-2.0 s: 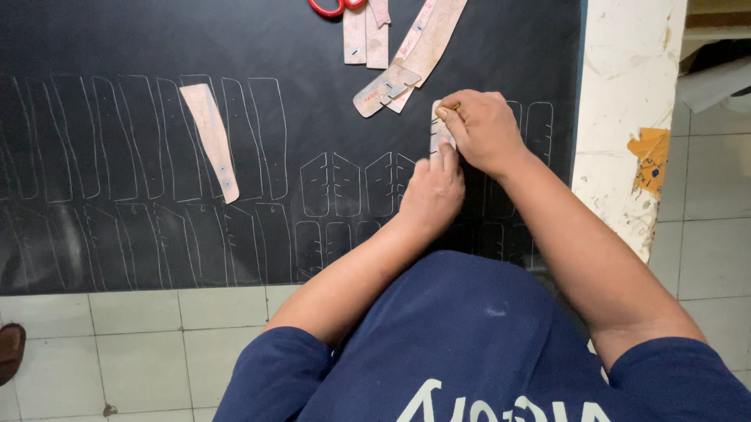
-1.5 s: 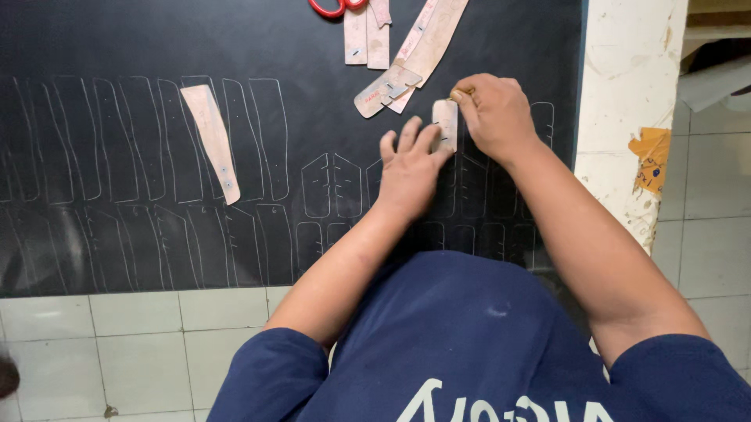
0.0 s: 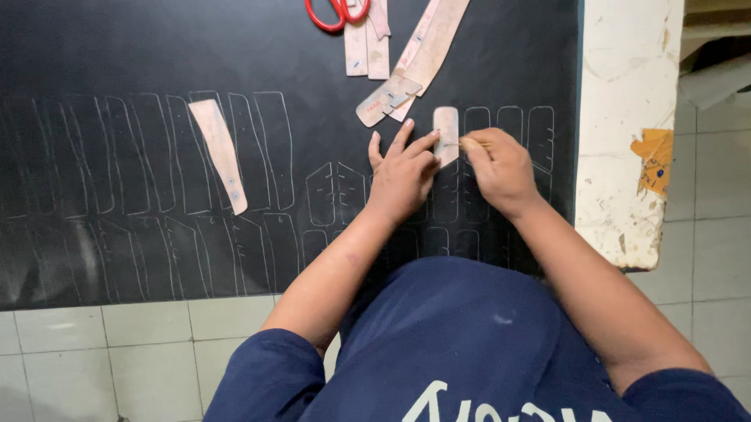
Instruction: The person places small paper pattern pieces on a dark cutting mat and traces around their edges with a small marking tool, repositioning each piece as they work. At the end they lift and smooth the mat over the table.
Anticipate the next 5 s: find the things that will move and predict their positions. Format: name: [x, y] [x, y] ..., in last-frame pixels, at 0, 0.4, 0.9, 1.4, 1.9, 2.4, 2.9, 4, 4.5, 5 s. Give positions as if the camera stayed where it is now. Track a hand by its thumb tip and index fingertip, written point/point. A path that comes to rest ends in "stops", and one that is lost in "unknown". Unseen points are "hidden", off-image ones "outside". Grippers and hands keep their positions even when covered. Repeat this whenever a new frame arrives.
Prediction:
small notched pink pattern piece: [446, 135] [430, 107] [430, 107] [401, 105] [404, 103] [416, 137] stops
bunch of pink paper pattern strips: [415, 66] [422, 29] [339, 37] stops
left hand: [434, 168]/[435, 161] [405, 96]/[413, 70] [414, 84]/[412, 51] [404, 121]/[384, 87] [411, 118]/[383, 90] [406, 151]/[396, 114] [399, 156]/[402, 140] [400, 157]/[401, 134] [400, 157]/[400, 133] [414, 177]/[417, 155]
right hand: [471, 144]/[467, 144] [491, 180]/[490, 160] [484, 190]/[490, 163] [481, 189]/[489, 160] [481, 189]/[489, 160] [443, 179]/[447, 157] [431, 165]/[428, 137] [428, 171]/[428, 139] [427, 171]/[427, 139] [433, 154]/[431, 137]

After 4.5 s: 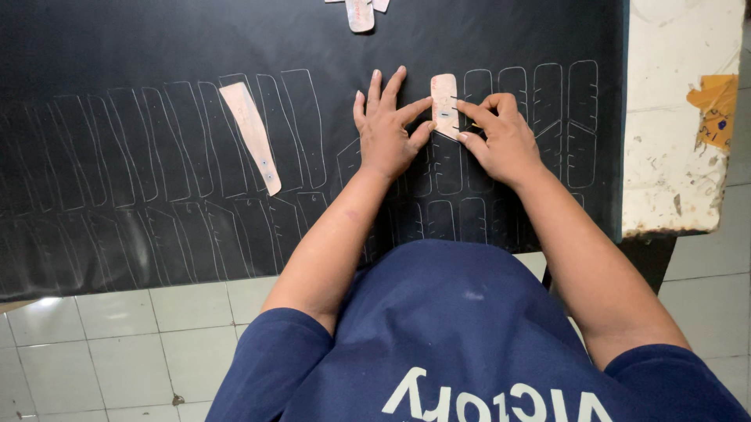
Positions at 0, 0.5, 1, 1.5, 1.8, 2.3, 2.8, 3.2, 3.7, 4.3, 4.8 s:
left hand: [432, 127]/[432, 102] [447, 148]/[449, 125] [462, 151]/[445, 119] [453, 157]/[453, 123] [449, 159]/[452, 126] [444, 151]/[452, 127] [436, 134]/[450, 129] [435, 126]/[438, 123] [431, 124]/[437, 123] [430, 126]/[436, 125] [419, 122]/[421, 102]
right hand: [461, 140]/[460, 106] [468, 121]/[465, 103] [436, 109]/[439, 110] [438, 68]/[440, 68] [459, 71]/[462, 71] [469, 98]/[470, 96] [473, 125]/[472, 123] [475, 136]/[472, 133] [462, 140]/[458, 136] [464, 117]/[461, 114] [476, 108]/[463, 109]

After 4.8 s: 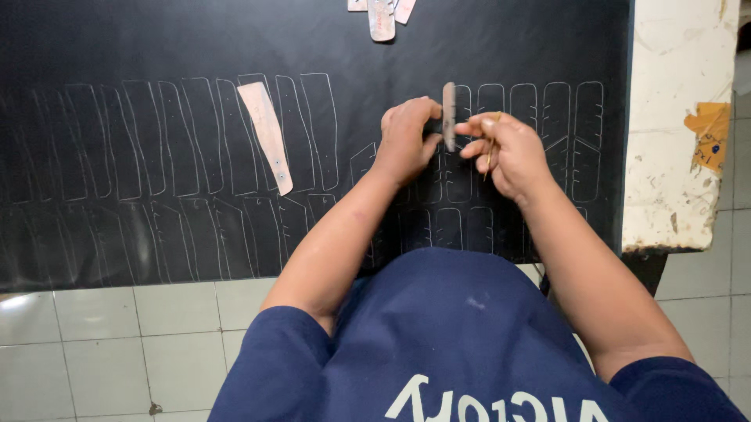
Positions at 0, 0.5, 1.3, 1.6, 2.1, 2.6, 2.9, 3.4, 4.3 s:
small notched pink pattern piece: [449, 116] [426, 115] [426, 116] [426, 116] [427, 113] stops
left hand: [432, 132]/[435, 113] [413, 142]/[413, 115] [414, 142]/[414, 116] [415, 142]/[415, 118] [417, 144]/[425, 130] [444, 168]/[429, 138] [443, 175]/[438, 167] [445, 161]/[425, 128] [422, 146]/[429, 142]
right hand: [488, 121]/[475, 122] [452, 154]/[441, 131] [452, 158]/[441, 130] [449, 161]/[440, 131] [449, 161]/[441, 129] [422, 125]/[423, 126] [413, 133]/[416, 132] [421, 113]/[422, 112] [420, 76]/[424, 76]

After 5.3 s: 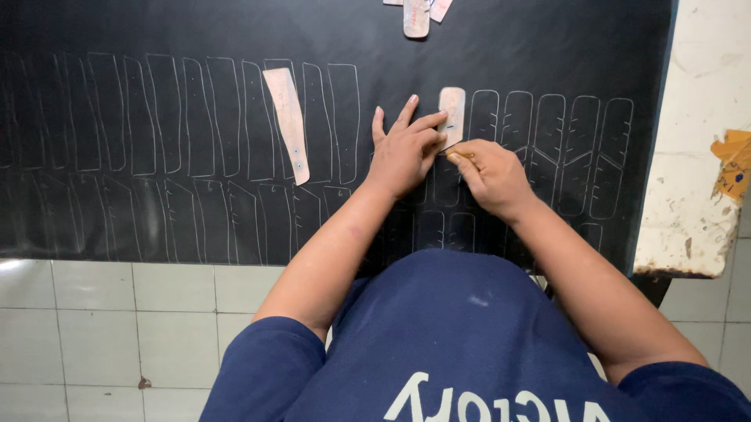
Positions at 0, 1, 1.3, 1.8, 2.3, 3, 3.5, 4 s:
small notched pink pattern piece: [452, 116] [438, 114] [446, 110] [444, 108] [420, 119] stops
left hand: [440, 147]/[441, 143] [424, 144]/[426, 114] [401, 140]/[401, 121] [403, 139]/[401, 118] [405, 141]/[404, 115] stops
right hand: [456, 156]/[454, 152] [476, 122]/[461, 121] [452, 137]/[446, 131] [433, 136]/[462, 103] [443, 152]/[435, 131] [440, 161]/[432, 129] stops

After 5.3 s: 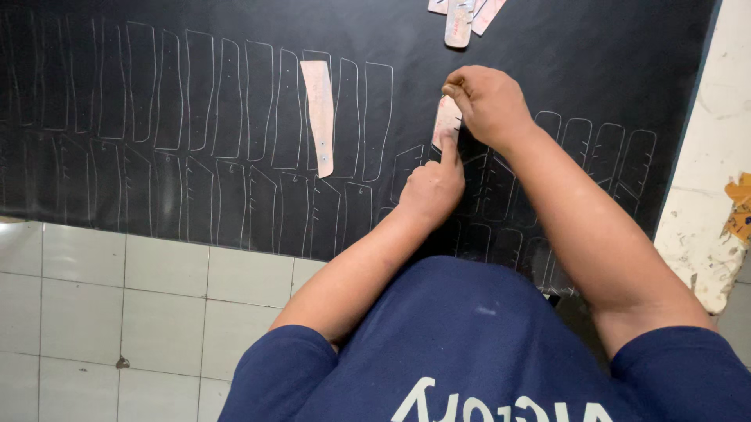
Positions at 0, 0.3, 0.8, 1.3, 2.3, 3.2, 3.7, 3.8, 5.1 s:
small notched pink pattern piece: [447, 122] [448, 121] [450, 122] [450, 124] [449, 124] [448, 123] [436, 120] [423, 122] [415, 118]
left hand: [451, 166]/[444, 136] [447, 169]/[447, 144] [441, 153]/[449, 145] [439, 153]/[447, 147] [432, 141]/[438, 145] [430, 143]/[437, 141] [421, 134]/[422, 116] [409, 131]/[410, 111] [401, 137]/[407, 112]
right hand: [445, 87]/[449, 86] [463, 90]/[468, 90] [468, 119]/[471, 115] [470, 142]/[471, 138] [456, 162]/[456, 154] [462, 133]/[460, 132] [478, 128]/[460, 130] [470, 134]/[450, 135] [437, 163]/[429, 130]

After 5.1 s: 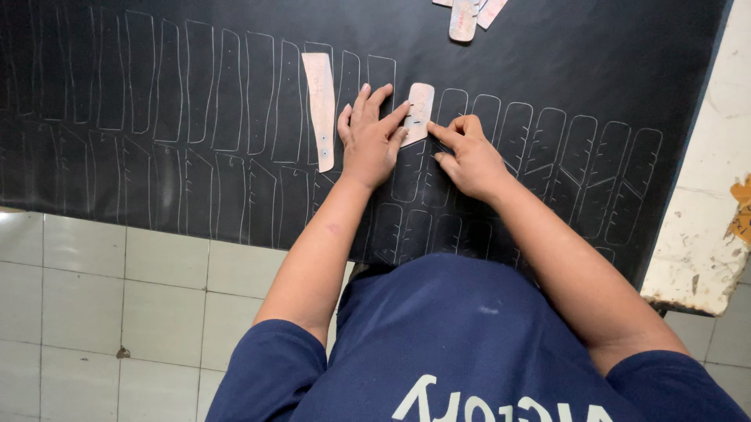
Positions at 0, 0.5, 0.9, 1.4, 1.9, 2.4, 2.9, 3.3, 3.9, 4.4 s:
left hand: [404, 132]/[409, 107] [433, 152]/[412, 123] [438, 168]/[436, 170] [439, 158]/[423, 143] [433, 151]/[413, 120] [414, 138]/[421, 133] [409, 138]/[419, 131] [400, 139]/[413, 130] [401, 138]/[408, 114] [396, 150]/[415, 128]
right hand: [439, 159]/[431, 126] [437, 100]/[436, 93] [395, 126]/[400, 127] [401, 115]/[405, 114] [404, 96]/[410, 98] [408, 74]/[414, 74] [437, 94]/[441, 93] [432, 138]/[433, 134] [436, 117]/[434, 116] [490, 165]/[480, 172]

